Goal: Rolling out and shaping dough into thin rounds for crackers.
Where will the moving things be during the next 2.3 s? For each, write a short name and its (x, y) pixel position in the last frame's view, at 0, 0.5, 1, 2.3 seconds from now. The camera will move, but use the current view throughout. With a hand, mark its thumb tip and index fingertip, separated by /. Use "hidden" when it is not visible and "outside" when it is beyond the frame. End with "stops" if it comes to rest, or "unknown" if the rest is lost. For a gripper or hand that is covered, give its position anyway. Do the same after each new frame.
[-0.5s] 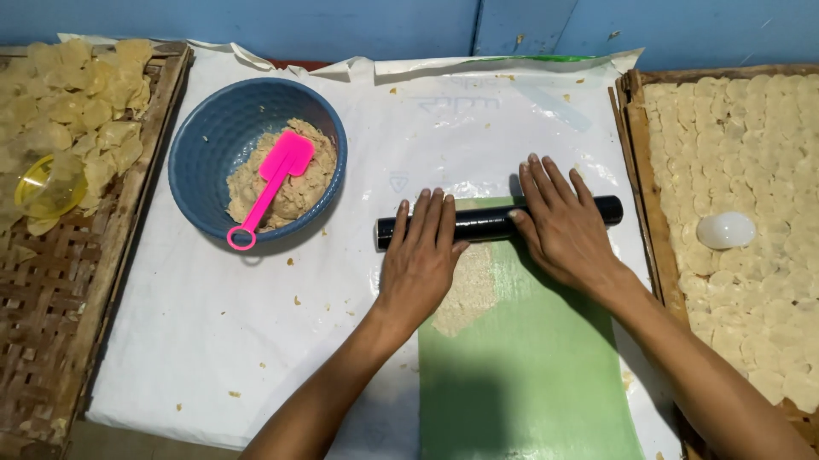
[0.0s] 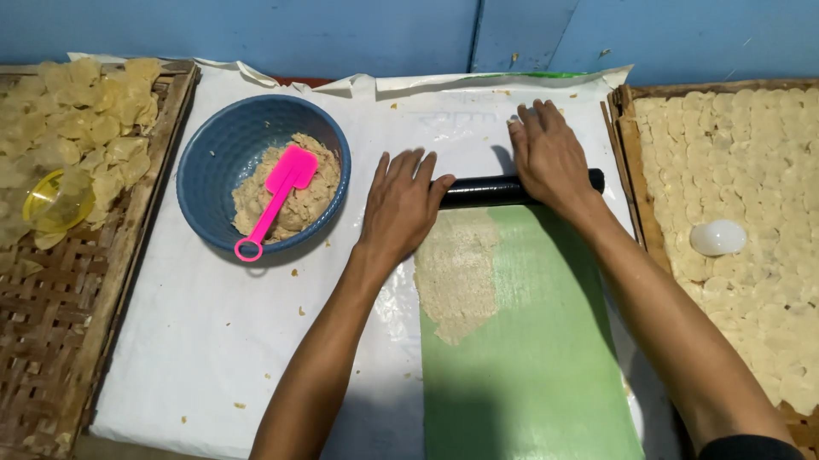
pink spatula: (278, 201) (278, 201) (299, 113) (243, 141)
left hand: (451, 179)/(433, 155) (426, 196)/(416, 171) (367, 179)/(383, 167) (387, 189)/(408, 189)
right hand: (513, 124)/(521, 112) (327, 202)/(297, 191) (302, 119)/(285, 116) (233, 138)/(253, 155)

